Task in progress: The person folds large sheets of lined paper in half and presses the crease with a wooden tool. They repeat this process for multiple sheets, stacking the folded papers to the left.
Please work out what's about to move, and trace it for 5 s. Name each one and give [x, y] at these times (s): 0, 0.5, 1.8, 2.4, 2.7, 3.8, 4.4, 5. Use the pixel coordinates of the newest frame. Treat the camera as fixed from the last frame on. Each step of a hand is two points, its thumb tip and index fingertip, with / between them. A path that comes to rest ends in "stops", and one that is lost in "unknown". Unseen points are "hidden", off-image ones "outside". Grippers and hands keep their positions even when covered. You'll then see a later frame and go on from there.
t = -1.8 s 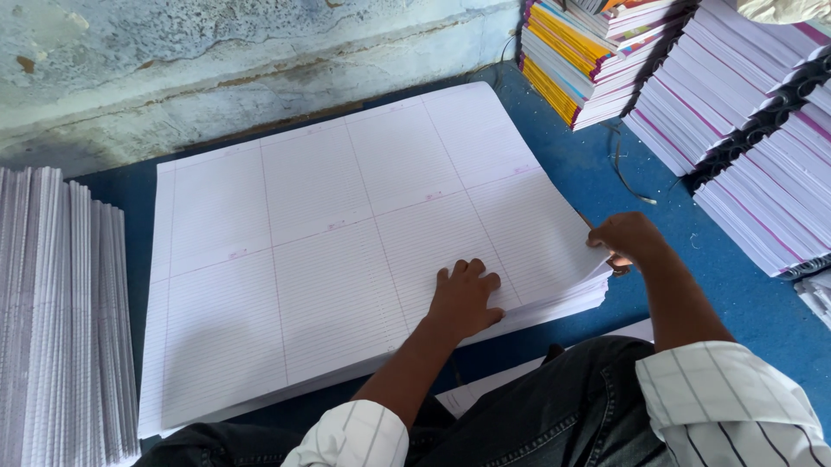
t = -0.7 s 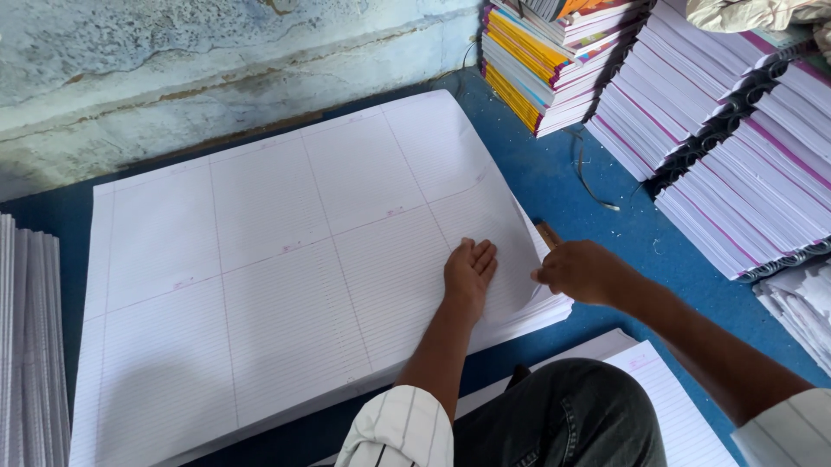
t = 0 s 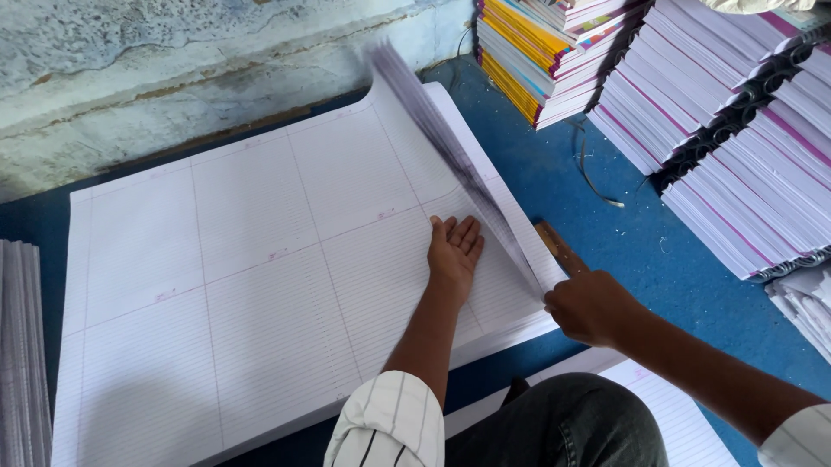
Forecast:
left hand: [433, 218]/[456, 218] [419, 200]/[445, 205] [477, 184]/[441, 188] [475, 187]/[445, 187] [477, 193]/[437, 179] [482, 191]/[472, 185] [469, 198]/[475, 185] [475, 194]/[479, 201]

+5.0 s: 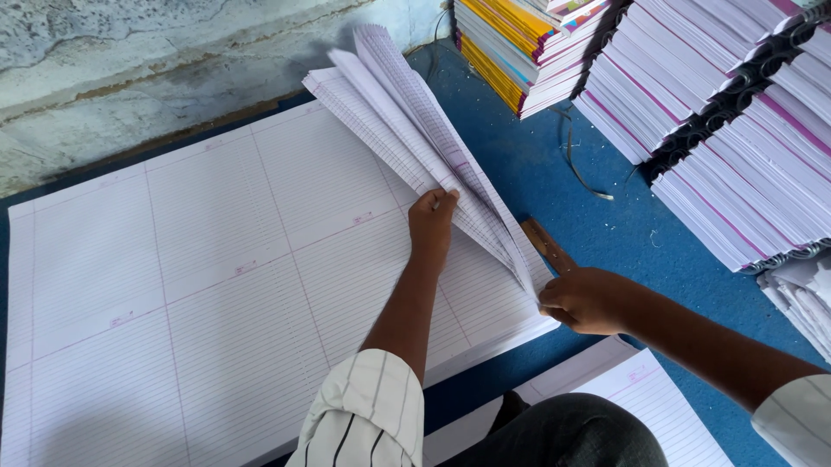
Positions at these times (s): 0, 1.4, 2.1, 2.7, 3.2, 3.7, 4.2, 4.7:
bunch of large lined paper sheets: [291, 253] [291, 250] [293, 251] [294, 249] [294, 249] [288, 255] [316, 235] [256, 281]
left hand: [458, 192]/[463, 200] [443, 185]/[403, 174] [544, 338]/[525, 263] [533, 335]/[511, 261] [479, 238]/[474, 236] [403, 176]/[400, 192] [275, 227]/[274, 233] [174, 305]/[170, 310]
right hand: [550, 317]/[549, 316] [483, 192]/[491, 200] [510, 187]/[509, 201] [509, 196]/[514, 205] [502, 196]/[512, 205] [408, 209]/[425, 213] [286, 259]/[319, 257] [313, 257]/[331, 217]

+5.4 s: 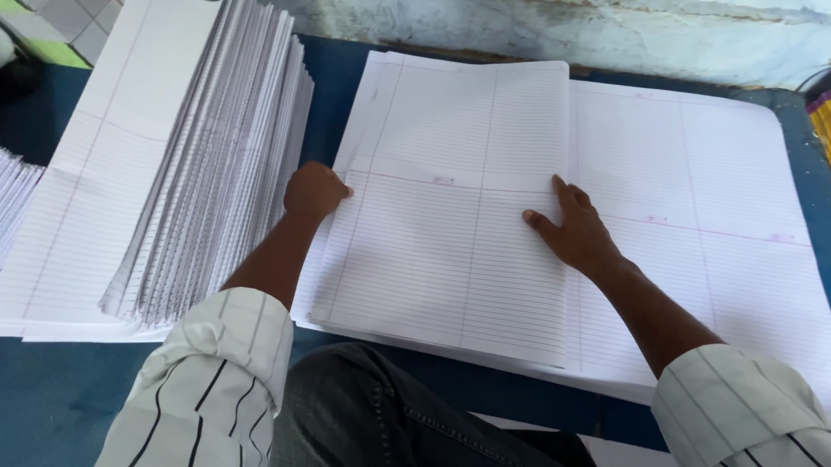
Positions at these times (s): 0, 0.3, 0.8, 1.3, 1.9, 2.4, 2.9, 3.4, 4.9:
bunch of large lined paper sheets: [454, 197] [442, 199] [441, 196] [442, 195] [447, 197] [448, 202] [447, 203] [438, 202] [433, 203]
left hand: [351, 193]/[335, 191] [339, 190]/[326, 189] [337, 190]/[324, 191] [330, 189]/[311, 193] [345, 184]/[347, 181] [479, 238]/[455, 198] [474, 260]/[457, 204] [463, 261]/[469, 201] [459, 260]/[468, 202]
right hand: [528, 214]/[562, 181] [514, 212]/[547, 177] [523, 204]/[544, 177] [530, 204]/[550, 174] [524, 214]/[531, 187] [526, 216]/[531, 189] [574, 204]/[576, 185] [755, 279]/[757, 261] [809, 363]/outside

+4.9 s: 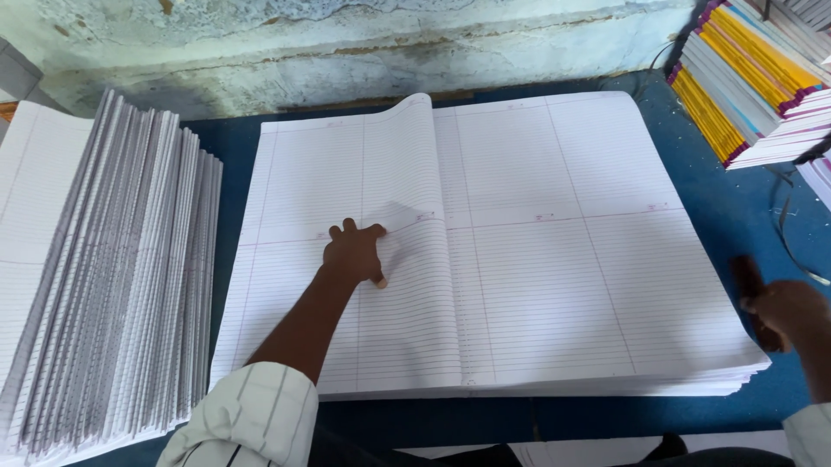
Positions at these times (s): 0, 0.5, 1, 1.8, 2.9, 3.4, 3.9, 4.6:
flat wooden creasing tool: [757, 304] [584, 212] [444, 282] [453, 202] [447, 119] [446, 167] [454, 241] [479, 353]
left hand: [381, 291]/[381, 234] [385, 290]/[384, 233] [388, 288]/[385, 232] [389, 290]/[382, 231] [379, 294]/[382, 232] [383, 295]/[383, 231] [388, 288]/[365, 263] [386, 284]/[363, 264]
right hand: [735, 302]/[760, 307] [581, 212]/[563, 186] [449, 290]/[432, 266] [461, 210]/[453, 188] [448, 125]/[451, 103] [451, 177]/[447, 154] [461, 246]/[447, 220] [484, 348]/[455, 329]

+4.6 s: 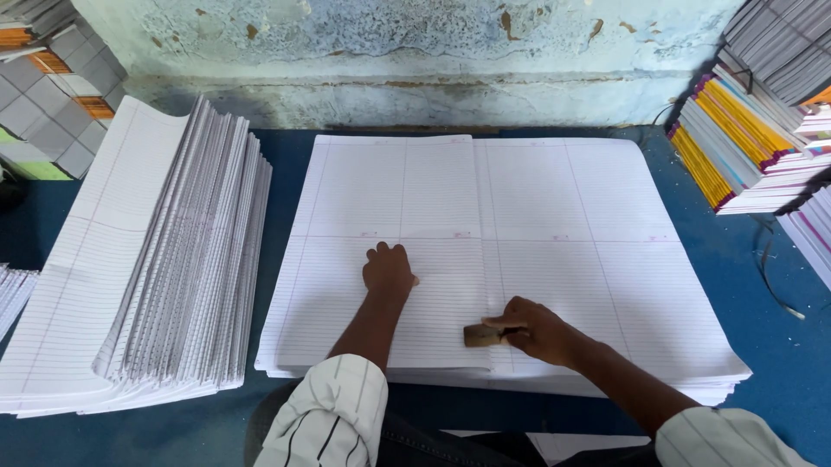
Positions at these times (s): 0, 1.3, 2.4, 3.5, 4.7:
bunch of large lined paper sheets: [388, 241] [390, 242] [391, 240] [412, 238] [384, 232]
flat wooden creasing tool: [506, 335] [598, 274] [600, 266] stops
left hand: [417, 283]/[397, 264] [419, 282]/[394, 266] [304, 263]/[290, 263] [345, 255]/[341, 247] [348, 255]/[338, 246]
right hand: [504, 341]/[479, 322] [595, 276]/[605, 260] [478, 230]/[483, 244] [448, 230]/[446, 212] [396, 240]/[405, 212]

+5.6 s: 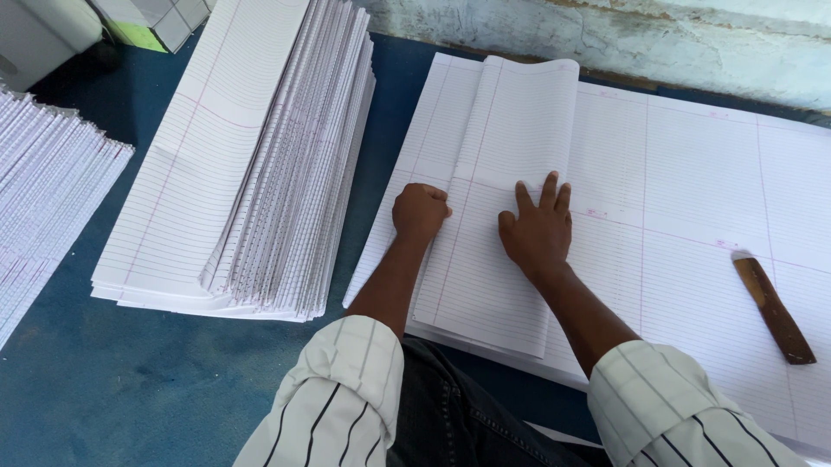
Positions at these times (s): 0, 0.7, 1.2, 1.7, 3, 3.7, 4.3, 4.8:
flat wooden creasing tool: [774, 309] [774, 309] [774, 309] [774, 309] [733, 302] [569, 248] [584, 227] [595, 144]
left hand: [449, 210]/[445, 199] [443, 198]/[438, 203] [449, 199]/[441, 204] [448, 200]/[444, 186] [478, 229]/[468, 198] [482, 230]/[471, 192] stops
right hand: [509, 214]/[524, 185] [506, 218]/[516, 188] [507, 219]/[516, 188] [505, 219]/[515, 189] [706, 287]/[728, 288] [542, 253]/[533, 227] [556, 236]/[553, 212] [569, 154]/[569, 131]

